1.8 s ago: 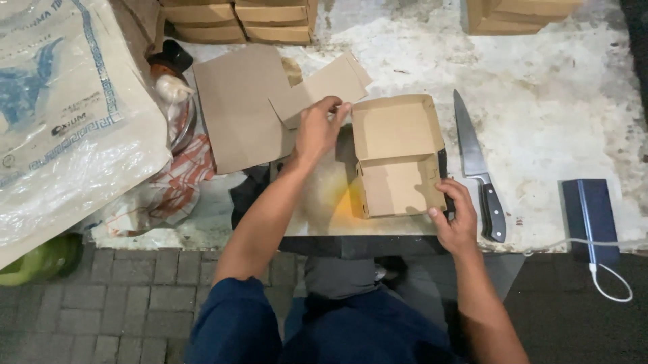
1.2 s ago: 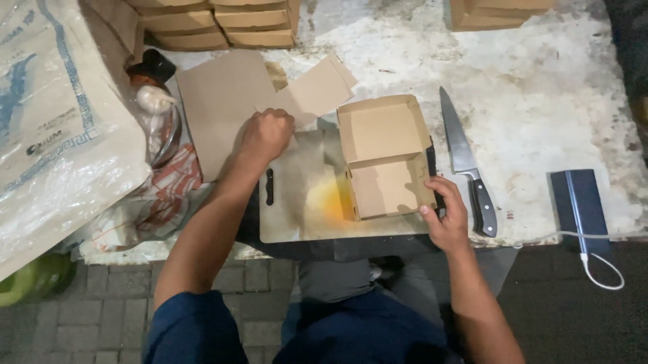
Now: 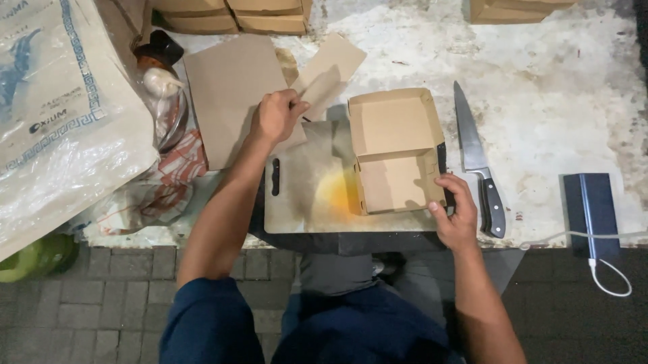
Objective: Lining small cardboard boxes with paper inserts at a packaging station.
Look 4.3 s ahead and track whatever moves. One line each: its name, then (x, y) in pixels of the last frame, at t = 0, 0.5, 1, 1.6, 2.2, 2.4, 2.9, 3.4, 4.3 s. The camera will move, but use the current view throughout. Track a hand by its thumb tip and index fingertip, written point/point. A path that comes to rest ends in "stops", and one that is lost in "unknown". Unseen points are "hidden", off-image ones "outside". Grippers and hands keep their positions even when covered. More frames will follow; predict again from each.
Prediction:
small brown cardboard box: (397, 152) (402, 134) (410, 141) (402, 147) (402, 146) (402, 147) (405, 148) (414, 176) (393, 178)
small paper insert: (320, 88) (405, 165) (401, 175) (397, 183) (392, 183) (391, 183) (396, 183) hidden hidden
left hand: (306, 105)/(293, 114) (400, 195)/(409, 189) (405, 212)/(401, 206) (381, 229)/(366, 200) (384, 230)/(361, 204) (389, 231)/(367, 200) (353, 131)/(338, 107) (363, 188)/(378, 186) (372, 215)/(345, 176)
right hand: (431, 200)/(439, 181) (431, 207)/(471, 172) (428, 208)/(435, 185) (418, 208)/(432, 190) (414, 207)/(429, 184) (417, 209)/(429, 181) (420, 212)/(473, 180) (424, 213)/(480, 187) (441, 208)/(443, 190)

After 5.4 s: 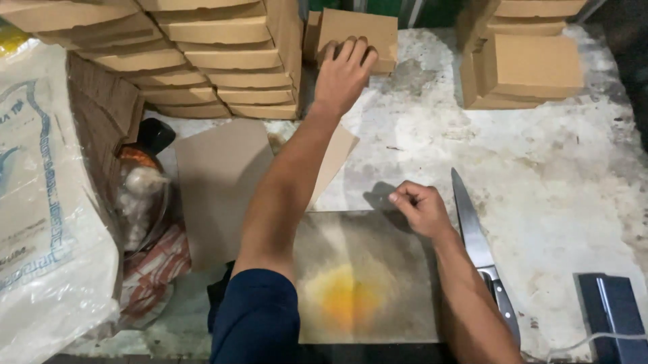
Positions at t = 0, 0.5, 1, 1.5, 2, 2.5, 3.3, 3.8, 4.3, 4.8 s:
small brown cardboard box: (358, 40) (333, 16) (335, 15) (330, 21) (330, 18) (343, 39) (343, 39) (343, 39) hidden hidden
small brown cardboard box: (532, 66) (532, 66) (532, 66) (532, 66) (532, 66) (526, 70) (380, 137) (382, 290) (402, 264) (400, 272)
left hand: (359, 62)/(367, 52) (332, 41)/(343, 24) (342, 42)/(353, 15) (375, 61)/(372, 55) (375, 61)/(374, 55) (485, 88)/(515, 65) (362, 182)/(358, 151) (308, 292)/(310, 269) (321, 211)/(312, 194) (328, 212)/(304, 183)
right hand: (394, 194)/(400, 206) (387, 196)/(394, 205) (385, 195)/(391, 204) (385, 195)/(390, 204) (383, 195)/(388, 204) (391, 196)/(392, 200) (418, 194)/(446, 162) (425, 353)/(439, 264) (419, 343)/(433, 317) (415, 341)/(432, 310)

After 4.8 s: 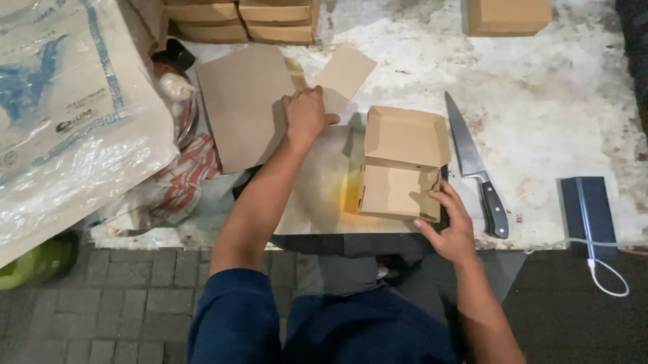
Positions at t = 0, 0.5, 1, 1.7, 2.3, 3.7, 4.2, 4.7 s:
small brown cardboard box: (404, 164) (407, 164) (407, 154) (412, 149) (407, 160) (411, 183) (400, 186) outside
small paper insert: (341, 80) (366, 55) (390, 188) (403, 183) (396, 192) hidden hidden hidden
left hand: (339, 121)/(317, 93) (332, 101)/(331, 97) (361, 164)/(376, 153) (374, 199)/(376, 194) (368, 223)/(357, 208) (373, 215)/(392, 184) (372, 211)/(382, 194) (346, 208)/(333, 188)
right hand: (415, 220)/(431, 191) (416, 219)/(432, 191) (416, 220)/(437, 187) (426, 224)/(483, 186) (409, 225)/(433, 212) (423, 226)/(463, 198) (438, 215)/(442, 200) (437, 20)/(439, 30)

